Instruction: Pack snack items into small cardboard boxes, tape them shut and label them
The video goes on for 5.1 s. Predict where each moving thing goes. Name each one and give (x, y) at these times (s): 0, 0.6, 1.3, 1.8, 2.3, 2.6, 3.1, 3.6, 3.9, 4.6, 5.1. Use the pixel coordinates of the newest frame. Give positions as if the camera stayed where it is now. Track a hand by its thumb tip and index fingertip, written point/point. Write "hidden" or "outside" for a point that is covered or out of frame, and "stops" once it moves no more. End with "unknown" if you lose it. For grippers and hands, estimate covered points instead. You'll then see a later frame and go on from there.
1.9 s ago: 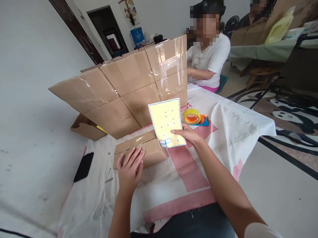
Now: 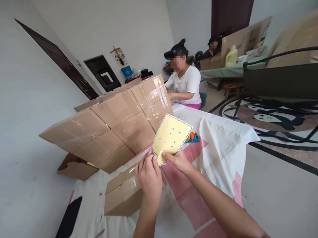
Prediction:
yellow label sheet: (171, 138) (167, 143) (162, 154) stops
small cardboard box: (124, 193) (124, 193) (124, 193) (124, 193) (138, 181) (137, 182) (137, 183) (137, 182) (137, 181) (138, 183) (139, 185)
small white label sticker: (153, 153) (148, 157) (153, 186) (146, 185) (166, 165) (163, 170) (156, 174) (160, 170) (162, 169) (151, 182) (151, 182)
left hand: (155, 158)/(156, 154) (145, 160)/(148, 159) (136, 188)/(139, 188) (137, 178)/(140, 181) (122, 173)/(119, 170) (118, 178)/(115, 175) (117, 179)/(116, 176) stops

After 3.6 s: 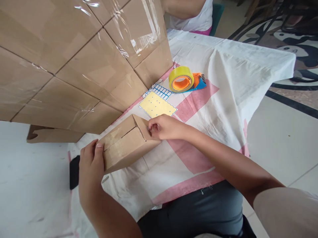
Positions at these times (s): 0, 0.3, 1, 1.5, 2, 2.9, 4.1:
small cardboard box: (128, 143) (128, 143) (130, 144) (129, 148) (126, 151) (129, 164) (291, 80)
small white label sticker: (156, 125) (158, 123) (148, 135) stops
left hand: (98, 145)/(99, 140) (99, 144)/(99, 140) (101, 143)/(102, 139) (102, 144)/(104, 140) (92, 148)/(100, 143) (87, 159)/(98, 148) (125, 161)/(130, 159)
right hand: (156, 132)/(150, 133) (152, 128)/(148, 129) (164, 139)/(171, 143) (160, 142)/(152, 137) (140, 158)/(131, 143) (133, 202)/(130, 175) (291, 114)/outside

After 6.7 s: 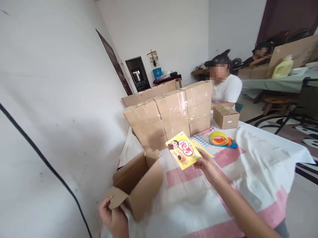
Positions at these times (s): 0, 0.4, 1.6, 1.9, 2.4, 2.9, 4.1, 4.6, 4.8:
small cardboard box: (138, 183) hidden (171, 176) (171, 175) (170, 174) (168, 172) (168, 171) (171, 171) (171, 171)
yellow snack box: (183, 150) (202, 139) (171, 171) (171, 170) (168, 168) (169, 169) hidden hidden hidden
right hand: (196, 160)/(194, 149) (217, 160)/(217, 146) (184, 168)/(178, 167) (183, 167)/(178, 166) (179, 166)/(175, 160) (187, 160)/(184, 153) (180, 164)/(177, 163) (207, 138)/(213, 137) (210, 136)/(212, 138)

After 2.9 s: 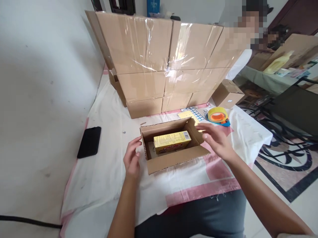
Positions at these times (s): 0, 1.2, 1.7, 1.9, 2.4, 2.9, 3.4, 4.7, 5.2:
small cardboard box: (173, 145) (171, 143) (167, 142) (166, 143) (179, 145) stops
tape dispenser with yellow roll: (218, 117) (218, 117) (216, 116) (218, 114) (213, 125) (214, 118) (217, 121) hidden (223, 123)
strip of clear tape: hidden hidden hidden hidden hidden hidden hidden (219, 153) (180, 160)
left hand: (137, 152)/(138, 142) (168, 155)/(174, 141) (174, 155)/(177, 140) (173, 155)/(178, 140) (215, 146)/(221, 129) (234, 121)/(223, 113) (228, 127)/(223, 119) (229, 156)/(217, 157) (199, 162)/(170, 149)
right hand: (201, 135)/(197, 126) (194, 138)/(186, 136) (211, 113)/(215, 113) (216, 111)/(214, 114) (251, 109)/(242, 116) (258, 113)/(253, 125) (255, 117)/(240, 117) unknown

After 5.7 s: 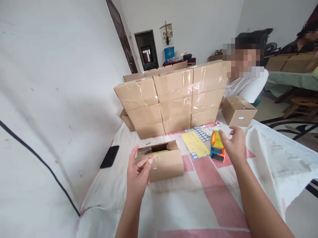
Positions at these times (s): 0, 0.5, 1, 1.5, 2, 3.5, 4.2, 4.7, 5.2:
strip of clear tape: (147, 161) (170, 163) (169, 162) (157, 153) (155, 156) hidden (157, 156) stops
left hand: (153, 157)/(138, 146) (172, 173)/(155, 158) (163, 173)/(147, 162) (155, 167)/(151, 153) (158, 170)/(148, 151) (153, 172)/(159, 164) (153, 172)/(158, 163) (155, 171)/(158, 163) (157, 171)/(158, 163)
right hand: (214, 131)/(217, 129) (182, 160)/(181, 165) (186, 159)/(184, 163) (160, 156)/(163, 154) (157, 155)/(158, 150) (154, 152)/(148, 152) (167, 141)/(172, 146) (197, 155)/(197, 151) (194, 154)/(200, 144)

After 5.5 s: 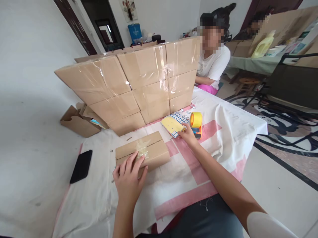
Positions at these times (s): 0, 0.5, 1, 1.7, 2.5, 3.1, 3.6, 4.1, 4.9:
yellow label sheet: (172, 126) (180, 124) (189, 118) (193, 112) (189, 124) (185, 133) stops
small white label sticker: hidden hidden hidden (181, 134) (185, 140) (187, 144) stops
left hand: (144, 164)/(143, 157) (186, 152)/(183, 144) (184, 133)/(177, 128) (180, 134)/(178, 130) (185, 142)/(180, 138) (188, 146)/(181, 142) (190, 147)/(183, 142) (190, 147)/(182, 144) (188, 148)/(181, 144)
right hand: (178, 132)/(180, 124) (184, 129)/(189, 120) (189, 129)/(194, 124) (189, 130)/(193, 123) (181, 130)/(181, 130) (178, 136)/(175, 133) (176, 146)/(176, 141) stops

